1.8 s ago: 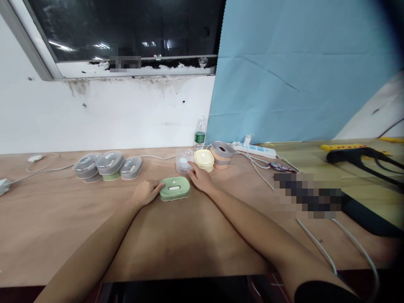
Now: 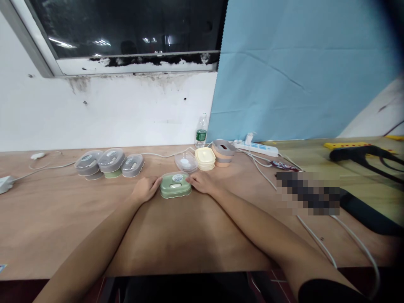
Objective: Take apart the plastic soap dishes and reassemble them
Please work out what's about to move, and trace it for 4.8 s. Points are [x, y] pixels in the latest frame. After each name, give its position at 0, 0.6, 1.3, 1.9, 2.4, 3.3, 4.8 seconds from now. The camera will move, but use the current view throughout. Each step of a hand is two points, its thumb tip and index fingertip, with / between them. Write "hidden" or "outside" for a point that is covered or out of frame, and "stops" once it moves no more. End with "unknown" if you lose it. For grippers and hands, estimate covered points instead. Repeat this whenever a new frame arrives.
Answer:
green soap dish body: [175, 186] [176, 186] [176, 187] [174, 184] [160, 169] [133, 158] [130, 159]
clear soap dish lid: [175, 180] [176, 180] [176, 181] [175, 179] [161, 165] [134, 155] [130, 155]
left hand: [161, 178]/[158, 188] [162, 178]/[158, 188] [162, 179]/[157, 188] [168, 196]/[166, 172] [156, 181]/[150, 161] [139, 166]/[122, 158] [150, 173]/[148, 165]
right hand: [185, 177]/[195, 186] [185, 177]/[196, 187] [185, 180]/[197, 186] [184, 178]/[196, 186] [186, 178]/[195, 186] [186, 178]/[194, 185] [208, 158]/[209, 158]

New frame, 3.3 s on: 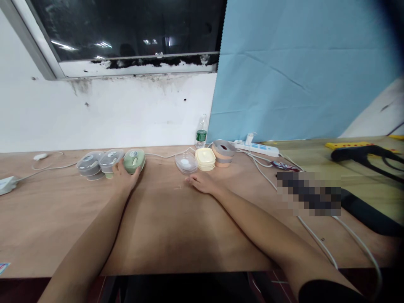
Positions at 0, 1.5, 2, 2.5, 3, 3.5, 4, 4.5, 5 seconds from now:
cream soap dish base: [205, 156] [203, 151] [173, 173] [170, 180] [171, 183] [169, 184] [169, 183] [172, 194] [172, 194]
grey soap dish body: [223, 148] [223, 148] [223, 148] [223, 148] [223, 148] [222, 148] [228, 139] [171, 181] [171, 177]
left hand: [139, 167]/[122, 159] [151, 174]/[148, 165] [159, 179]/[157, 168] [158, 175]/[159, 177] [167, 192]/[164, 172] [167, 190]/[164, 173] [167, 195]/[165, 174] [159, 182]/[159, 167] [159, 182]/[156, 165]
right hand: [186, 178]/[194, 185] [208, 159]/[209, 159] [188, 180]/[189, 177] [193, 171]/[193, 163] [194, 170]/[193, 160] [224, 154]/[230, 147] [227, 153]/[231, 151] [186, 190]/[186, 177] [188, 182]/[187, 179]

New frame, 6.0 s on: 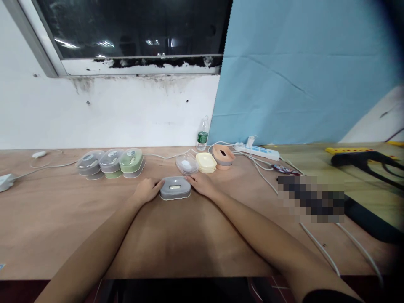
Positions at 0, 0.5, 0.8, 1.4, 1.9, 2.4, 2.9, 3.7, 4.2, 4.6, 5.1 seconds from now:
grey soap dish body: [175, 188] [176, 187] [175, 187] [175, 190] [175, 190] [176, 188] [176, 187] [175, 188] [174, 188] [173, 185] [146, 160]
clear soap dish lid: [187, 162] [186, 162] [187, 162] [175, 181] [175, 177] [175, 180] [176, 181] [175, 182] [174, 182] [173, 179] [146, 157]
left hand: [165, 181]/[165, 186] [164, 182]/[167, 181] [164, 182]/[167, 181] [164, 186]/[162, 168] [165, 185]/[165, 175] [168, 194]/[165, 171] [168, 194]/[165, 180] [166, 192]/[166, 174] [168, 200]/[167, 177] [167, 198]/[166, 173] [144, 174]/[131, 157]
right hand: [186, 176]/[191, 186] [190, 173]/[190, 165] [191, 173]/[193, 169] [188, 183]/[189, 174] [187, 175]/[192, 185] [188, 174]/[196, 186] [187, 174]/[195, 186] stops

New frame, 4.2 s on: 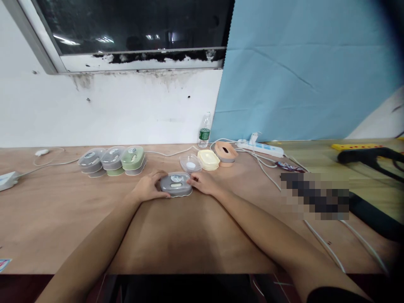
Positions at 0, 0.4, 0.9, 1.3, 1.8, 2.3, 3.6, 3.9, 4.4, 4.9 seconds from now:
grey soap dish body: [175, 185] [175, 182] [147, 157] [82, 155] [87, 156] hidden [88, 153] stops
clear soap dish lid: [176, 179] [175, 176] [147, 154] [79, 152] [85, 151] hidden [86, 149] stops
cream soap dish base: [208, 157] [208, 157] [208, 157] [208, 157] [208, 157] [208, 157] [187, 160] [174, 179] [173, 188] [172, 191]
peach soap dish body: [225, 151] [225, 151] [225, 151] [225, 151] [225, 151] [225, 151] [225, 151] [225, 151] [224, 148] [225, 140]
grey soap dish body: [226, 160] [226, 160] [226, 160] [226, 160] [226, 160] [226, 160] [226, 160] [226, 160] [221, 155] [216, 148]
left hand: [169, 197]/[168, 174] [169, 195]/[168, 171] [145, 171]/[132, 154] [99, 163]/[61, 163] [94, 164]/[70, 162] unknown
right hand: [185, 179]/[194, 184] [187, 175]/[194, 183] [187, 177]/[194, 184] [186, 178]/[193, 184] [186, 179]/[191, 184] [191, 173]/[195, 180] [198, 172]/[200, 171] [188, 185]/[190, 175] [213, 157]/[217, 152] [223, 153]/[225, 153]

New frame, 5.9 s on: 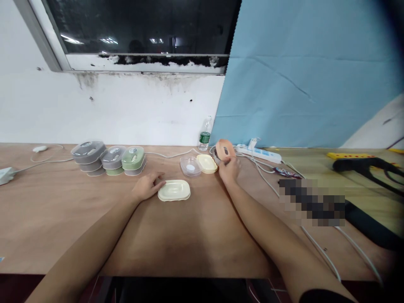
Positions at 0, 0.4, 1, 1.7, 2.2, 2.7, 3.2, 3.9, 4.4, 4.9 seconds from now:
cream soap dish base: [174, 190] [174, 190] [174, 190] [174, 190] [174, 190] [174, 190] [177, 199] [175, 198] hidden hidden
peach soap dish body: [226, 151] [213, 147] [176, 187] [175, 188] [175, 188] [176, 189] [175, 190] [175, 189] [171, 179] [139, 167]
clear soap dish lid: [191, 165] [191, 165] [191, 165] [191, 165] [190, 164] [177, 176] [176, 183] [175, 183] [173, 176] [138, 162]
left hand: [164, 182]/[165, 174] [163, 181]/[163, 170] [165, 187]/[166, 174] [165, 181]/[166, 185] [165, 181]/[168, 180] [163, 181]/[164, 168] [162, 177]/[167, 176] [164, 183]/[167, 176] [163, 192]/[165, 169] unknown
right hand: [223, 163]/[226, 160] [211, 165]/[217, 158] [190, 177]/[185, 171] [187, 179]/[186, 177] [193, 172]/[193, 170] [191, 177]/[191, 172] [186, 178]/[195, 188] [185, 181]/[194, 189] [189, 175]/[191, 185] [186, 178]/[192, 186]

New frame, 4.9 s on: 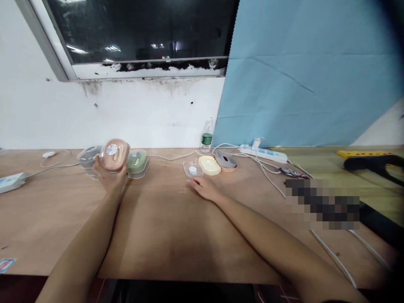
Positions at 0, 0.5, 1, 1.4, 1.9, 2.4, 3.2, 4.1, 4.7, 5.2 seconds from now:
peach soap dish body: [142, 169] [112, 158] [113, 157] stops
clear soap dish lid: [142, 165] [112, 153] [113, 152] stops
cream soap dish base: [210, 165] [210, 165] [210, 165] [210, 165] [210, 165] [210, 165] [206, 162] [183, 184] [183, 196] [183, 196]
grey soap dish body: [225, 159] [225, 159] [225, 159] [225, 159] [225, 159] [225, 159] [225, 159] [225, 159] [223, 158] [211, 149]
right hand: [189, 180]/[195, 188] [189, 181]/[195, 189] [189, 181]/[196, 188] [189, 181]/[195, 188] [188, 181]/[195, 188] [198, 173]/[200, 180] [206, 172]/[205, 169] [195, 178]/[191, 175] [222, 163]/[227, 157] [212, 168]/[215, 160]

